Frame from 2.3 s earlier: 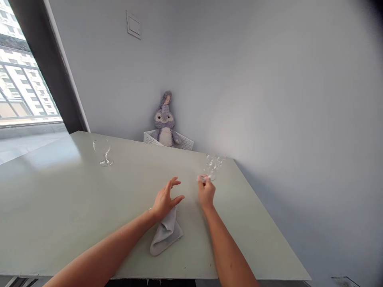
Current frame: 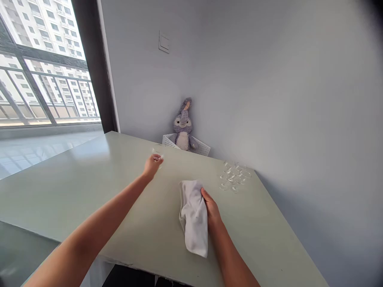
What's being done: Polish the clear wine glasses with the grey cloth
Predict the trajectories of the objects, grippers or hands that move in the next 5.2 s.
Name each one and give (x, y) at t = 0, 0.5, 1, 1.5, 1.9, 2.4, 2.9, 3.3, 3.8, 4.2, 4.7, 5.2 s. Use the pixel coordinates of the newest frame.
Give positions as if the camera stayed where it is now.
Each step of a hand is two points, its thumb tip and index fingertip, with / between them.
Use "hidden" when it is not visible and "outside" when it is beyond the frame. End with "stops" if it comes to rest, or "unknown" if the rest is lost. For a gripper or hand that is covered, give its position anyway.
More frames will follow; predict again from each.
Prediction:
grey cloth: (194, 215) (193, 205) (185, 207) (195, 214) (195, 208) (196, 206) (192, 204) (201, 190) (189, 188) (202, 190) (193, 197) (184, 211)
clear wine glass: (157, 156) (185, 185) (189, 193) (190, 198) (193, 193) (195, 192) (182, 199) (180, 195) (190, 194) (196, 194) (198, 186) (186, 189)
left hand: (162, 160)/(160, 159) (180, 186)/(182, 184) (181, 191)/(187, 190) (183, 202)/(179, 203) (189, 197)/(190, 191) (190, 198)/(193, 188) (185, 197)/(179, 206) (181, 188)/(184, 199) (184, 199)/(180, 200) (189, 198)/(193, 188) (192, 200)/(195, 183) (186, 191)/(193, 187)
right hand: (202, 189)/(196, 191) (207, 190)/(200, 186) (187, 200)/(185, 196) (195, 208)/(193, 208) (198, 197)/(194, 196) (199, 195)/(195, 195) (192, 208)/(188, 212) (205, 196)/(197, 191) (186, 203)/(182, 193) (210, 187)/(203, 190) (196, 193)/(190, 187) (190, 199)/(185, 206)

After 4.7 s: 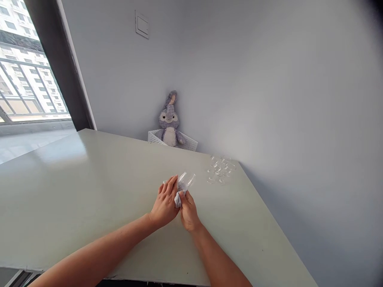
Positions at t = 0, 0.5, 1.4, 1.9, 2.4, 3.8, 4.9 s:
grey cloth: (180, 195) (171, 211) (182, 182) (178, 199) (177, 199) (170, 222) (199, 219)
clear wine glass: (185, 183) (171, 189) (163, 185) (177, 201) (171, 193) (218, 179) (221, 181)
left hand: (180, 198)/(182, 180) (172, 190)/(180, 185) (163, 176)/(162, 179) (185, 207)/(179, 189) (177, 195)/(170, 180) (178, 203)/(182, 198) (172, 198)/(178, 203)
right hand: (183, 191)/(177, 185) (177, 198)/(173, 205) (180, 196)/(183, 182) (186, 189)/(179, 195) (176, 201)/(175, 208) (220, 185)/(220, 184) (214, 216)/(213, 225)

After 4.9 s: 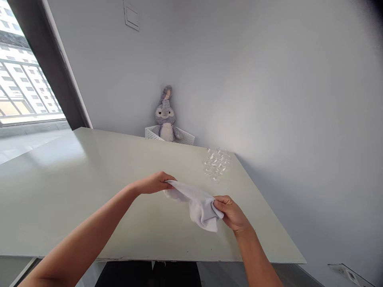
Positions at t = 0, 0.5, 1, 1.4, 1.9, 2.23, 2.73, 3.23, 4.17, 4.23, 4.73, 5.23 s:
grey cloth: (196, 204) (189, 197) (187, 184) (173, 156) (89, 150) outside (74, 178) (177, 191) (195, 226) (187, 226) stops
clear wine glass: (215, 171) (215, 171) (215, 171) (215, 171) (215, 171) (215, 171) (215, 171) (215, 171) (212, 171) (210, 172) (179, 175) (179, 175)
clear wine glass: hidden hidden hidden hidden hidden hidden hidden hidden (213, 158) (213, 158) (209, 161) (183, 166)
left hand: (171, 186)/(177, 191) (164, 172)/(172, 170) (199, 200)/(195, 185) (184, 168)/(179, 160) (112, 152)/(101, 150) (50, 166)/(28, 165) (89, 187)/(86, 176) (180, 212)/(182, 193) (194, 205)/(194, 208) (190, 196)/(190, 200) (171, 180)/(170, 175) (175, 186)/(174, 178)
right hand: (210, 200)/(209, 209) (195, 218)/(190, 207) (214, 224)/(210, 219) (212, 223)/(208, 220) (211, 224)/(208, 221) (211, 224)/(208, 222) (210, 225)/(207, 223) (211, 224)/(206, 221) (210, 179)/(210, 176) (206, 180)/(206, 177) (204, 171)/(205, 165) (181, 173)/(181, 168)

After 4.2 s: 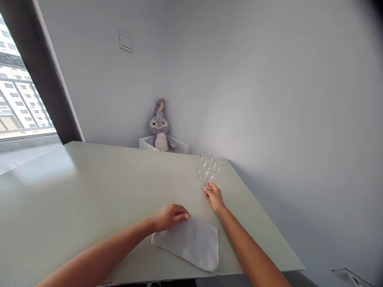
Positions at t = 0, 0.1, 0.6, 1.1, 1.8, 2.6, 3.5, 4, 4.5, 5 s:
grey cloth: (189, 239) (181, 240) stops
clear wine glass: (205, 180) (203, 181) (173, 186) (173, 186) (169, 184) (106, 173) (82, 171) stops
clear wine glass: (206, 167) (206, 167) (203, 170) (178, 176) (168, 172) (106, 165) (91, 164) stops
wide-bowled clear wine glass: hidden hidden hidden (202, 165) (202, 165) (202, 165) (203, 167) (178, 169) (144, 177) (131, 180)
left hand: (189, 216)/(190, 220) (185, 208)/(185, 212) (166, 192)/(164, 186) (169, 198)/(169, 189) (172, 196)/(172, 184) (117, 178)/(117, 170) (71, 175)/(76, 174) (66, 189)/(62, 185) (137, 191)/(135, 179) (136, 186)/(136, 184)
right hand: (205, 188)/(205, 185) (201, 190)/(201, 186) (199, 180)/(200, 174) (176, 183)/(176, 178) (178, 186)/(179, 184) (178, 187)/(178, 185) (196, 171)/(202, 167) (175, 181)/(176, 171) (180, 187)/(180, 184) (209, 178)/(211, 177)

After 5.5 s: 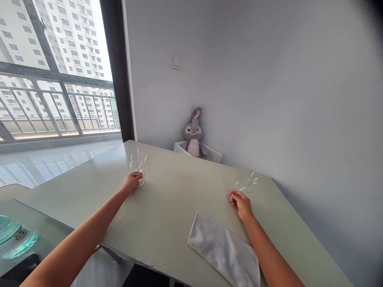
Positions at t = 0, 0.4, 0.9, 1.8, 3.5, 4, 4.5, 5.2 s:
grey cloth: (223, 250) (223, 250) (223, 250) (223, 250) (223, 250) (220, 241) (218, 233) (224, 175)
clear wine glass: (238, 190) (228, 194) (202, 194) (179, 186) (143, 171) stops
wide-bowled clear wine glass: (137, 171) (130, 170) stops
small clear wine glass: (253, 181) (253, 181) (253, 181) (249, 182) (162, 166) (155, 165) (149, 165) (149, 165)
left hand: (144, 177)/(142, 175) (133, 176)/(131, 172) (170, 195)/(170, 186) (185, 191)/(183, 190) (170, 174)/(168, 167) unknown
right hand: (232, 195)/(232, 192) (223, 199)/(223, 195) (225, 198)/(226, 193) (239, 188)/(241, 188) (235, 242)/(227, 240) unknown

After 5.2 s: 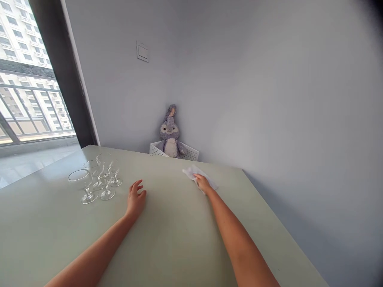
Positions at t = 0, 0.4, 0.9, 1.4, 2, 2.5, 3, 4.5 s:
grey cloth: (199, 177) (256, 198) (196, 204) (193, 255) (227, 237) (224, 239) hidden (192, 218)
clear wine glass: (105, 186) (105, 186) (105, 186) (105, 186) (104, 186) (124, 184) (177, 189) (186, 208)
left hand: (144, 192)/(143, 181) (146, 192)/(146, 182) (146, 193)/(146, 183) (143, 193)/(142, 186) (105, 190)/(103, 189) (118, 184)/(124, 183) (171, 183)/(173, 186) (182, 214)/(180, 211)
right hand: (197, 178)/(192, 175) (251, 196)/(248, 190) (195, 210)/(186, 202) (196, 263)/(183, 258) (216, 235)/(216, 224) (221, 227)/(218, 224) unknown

